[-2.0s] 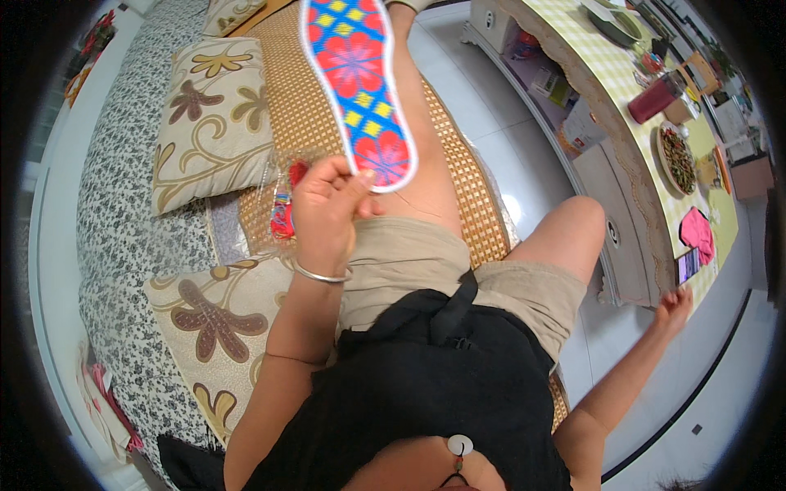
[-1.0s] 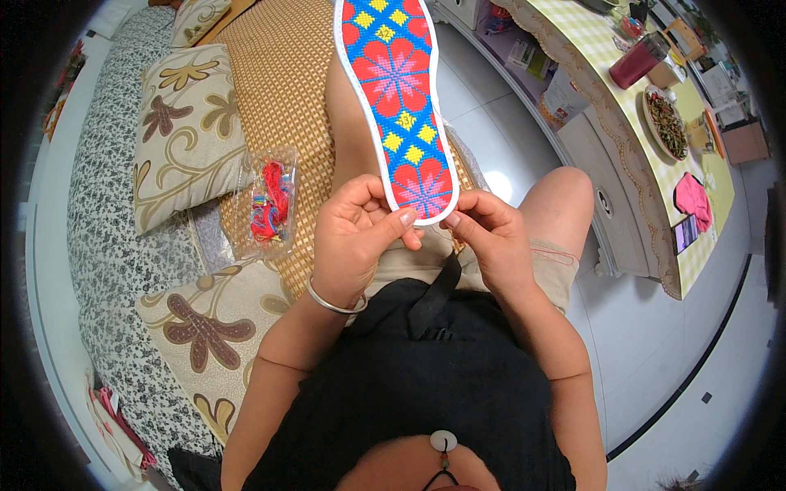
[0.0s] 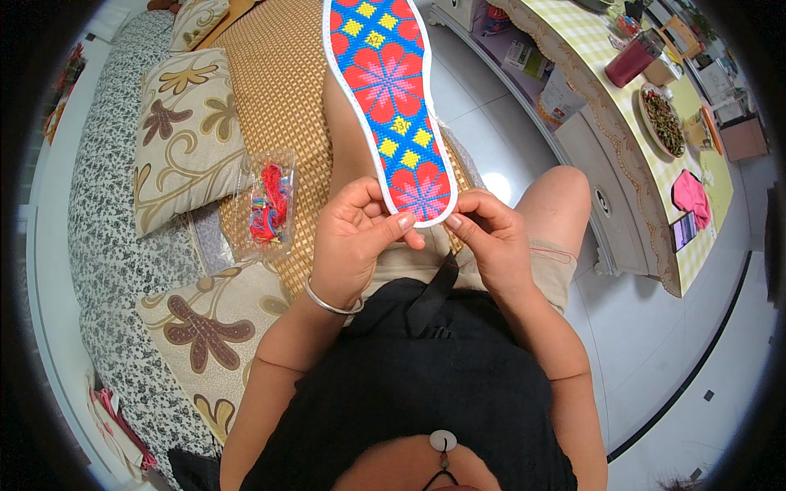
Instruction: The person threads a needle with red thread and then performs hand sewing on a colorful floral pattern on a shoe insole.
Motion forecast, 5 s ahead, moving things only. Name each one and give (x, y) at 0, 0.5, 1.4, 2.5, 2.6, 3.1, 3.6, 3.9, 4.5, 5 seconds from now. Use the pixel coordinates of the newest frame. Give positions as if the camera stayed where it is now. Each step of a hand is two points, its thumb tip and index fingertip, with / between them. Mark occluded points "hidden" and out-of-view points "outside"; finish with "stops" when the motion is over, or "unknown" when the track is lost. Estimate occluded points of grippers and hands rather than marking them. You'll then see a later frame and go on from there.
colorful floral shoe insole: (389, 98) (402, 103) (411, 110) (245, 93) (275, 84) (379, 89) (385, 91) (430, 98) (367, 102) (385, 124)
needle with red thread: (446, 221) (448, 227) hidden (741, 289) (740, 279) (436, 215) (431, 214) (426, 218) hidden hidden
left hand: (409, 213)/(407, 202) (412, 220)/(408, 201) (416, 228)/(412, 207) (299, 166)/(292, 162) (318, 169)/(310, 162) (403, 209)/(398, 194) (410, 212)/(401, 199) (419, 220)/(408, 212) (411, 226)/(407, 202) (415, 253)/(412, 228)
right hand: (448, 220)/(448, 214) (450, 225)/(450, 220) (448, 227)/(444, 216) (751, 295)/(751, 294) (748, 286)/(751, 280) (456, 228)/(457, 212) (451, 237)/(451, 219) (437, 237)/(448, 233) (451, 219)/(443, 223) (455, 197)/(451, 198)

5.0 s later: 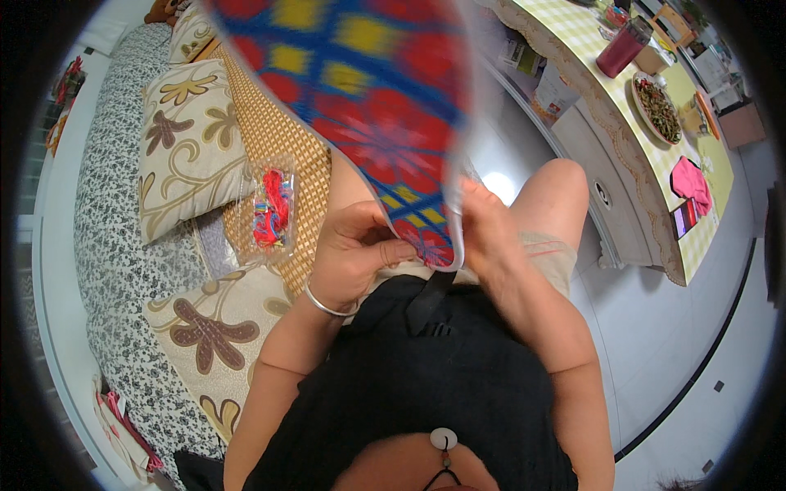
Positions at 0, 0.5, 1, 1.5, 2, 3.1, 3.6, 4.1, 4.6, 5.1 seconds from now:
colorful floral shoe insole: (375, 123) (174, 120) (334, 108) (315, 118) (323, 116) (410, 105) (401, 106) (333, 122) (334, 121) (396, 109)
needle with red thread: hidden (695, 265) (415, 203) (368, 230) (375, 230) hidden hidden (370, 237) (373, 238) hidden
left hand: (409, 245)/(405, 220) (232, 170)/(232, 163) (350, 201)/(363, 204) (335, 210)/(359, 215) (339, 204)/(363, 217) (394, 212)/(394, 204) (392, 214)/(397, 206) (350, 212)/(369, 223) (352, 212)/(369, 224) (388, 212)/(395, 210)
right hand: (447, 191)/(444, 192) (692, 228)/(693, 234) (442, 206)/(442, 197) (394, 236)/(395, 223) (400, 237)/(400, 226) (428, 220)/(421, 216) (427, 226)/(423, 216) (395, 248)/(397, 235) (395, 244)/(392, 234) (423, 224)/(415, 218)

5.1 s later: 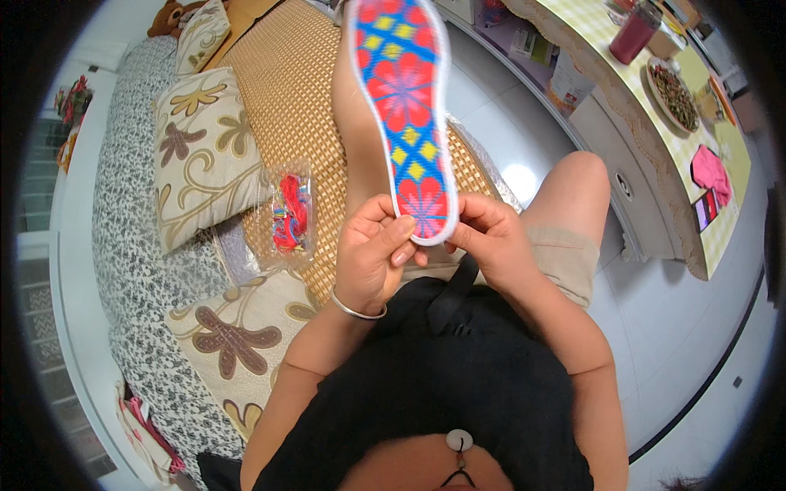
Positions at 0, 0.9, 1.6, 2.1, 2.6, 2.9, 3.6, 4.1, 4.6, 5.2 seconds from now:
colorful floral shoe insole: (405, 110) (409, 115) (358, 137) (361, 135) (358, 136) (359, 135) (371, 132) (420, 123) (399, 116) (264, 102)
needle with red thread: hidden hidden (400, 253) (399, 255) (400, 253) (403, 255) (407, 255) (431, 231) (451, 209) (766, 264)
left hand: (403, 217)/(410, 215) (418, 227)/(418, 214) (378, 225)/(398, 232) (392, 258)/(399, 233) (376, 227)/(399, 233) (379, 227)/(398, 235) (387, 226)/(404, 230) (428, 230)/(426, 220) (421, 225)/(417, 215) (310, 173)/(304, 172)
right hand: (439, 229)/(431, 223) (443, 231)/(436, 217) (419, 253)/(433, 253) (419, 258)/(430, 256) (419, 257)/(431, 255) (422, 258)/(435, 258) (425, 256)/(438, 255) (455, 228)/(444, 217) (463, 221)/(462, 205) unknown

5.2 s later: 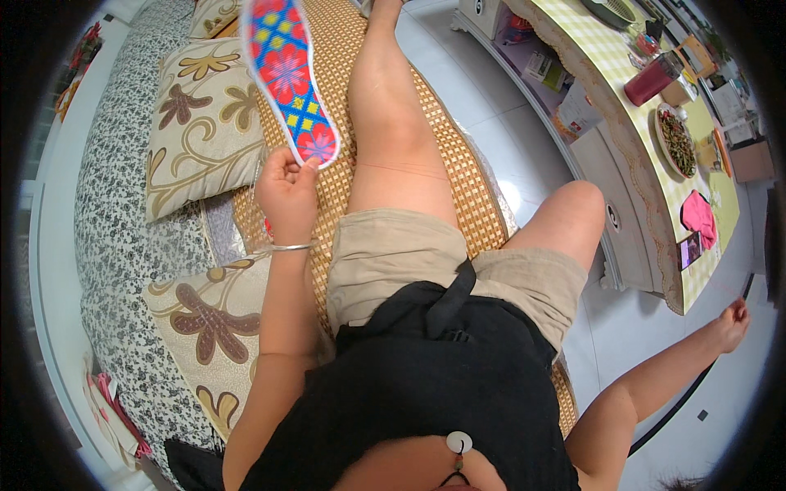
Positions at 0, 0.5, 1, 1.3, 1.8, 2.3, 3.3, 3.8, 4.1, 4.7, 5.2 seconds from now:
colorful floral shoe insole: (289, 79) (419, 101) (420, 105) (424, 107) (432, 107) (446, 115) (373, 103) (379, 93) (202, 116) (458, 100) (433, 104)
needle with red thread: (742, 304) (471, 224) (454, 226) (453, 227) (455, 227) (455, 230) (466, 252) (532, 190) (679, 283) (491, 214) (481, 222)
left hand: (322, 160)/(316, 159) (426, 208)/(415, 205) (428, 215)/(419, 208) (428, 218)/(419, 211) (431, 221)/(422, 211) (436, 226)/(427, 218) (433, 230)/(429, 212) (410, 213)/(403, 189) (241, 154)/(241, 149) (449, 211)/(449, 200) (434, 207)/(438, 197)
right hand: (747, 292)/(747, 291) (494, 235)/(496, 221) (473, 236)/(473, 223) (470, 243)/(472, 225) (470, 246)/(474, 226) (472, 248)/(472, 233) (474, 223)/(459, 214) (567, 186)/(559, 179) (686, 273)/(687, 277) (505, 214)/(500, 211) (493, 228)/(494, 222)

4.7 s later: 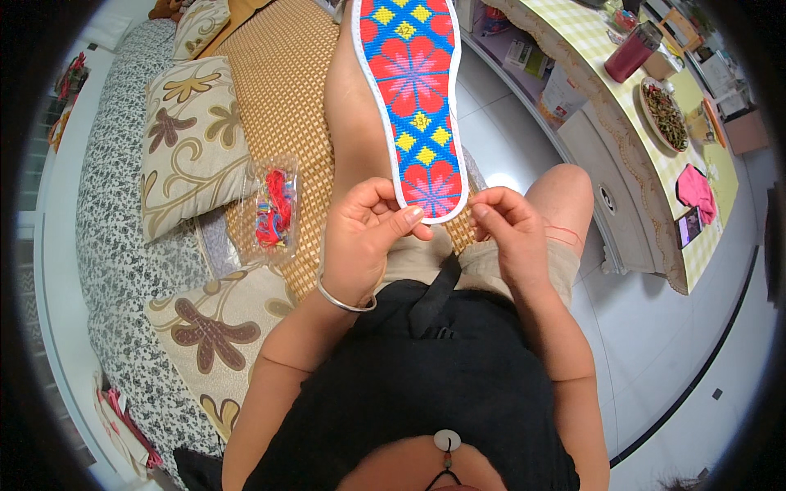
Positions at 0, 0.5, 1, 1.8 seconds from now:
colorful floral shoe insole: (414, 96) (391, 103) (350, 115) (352, 119)
needle with red thread: (467, 207) (450, 216) (392, 228) (399, 229)
left hand: (416, 208)/(415, 197) (401, 205)/(406, 194) (367, 212)/(383, 207) (375, 211)/(390, 210)
right hand: (481, 206)/(476, 203) (464, 221)/(464, 215) (424, 240)/(424, 226) (423, 244)/(427, 235)

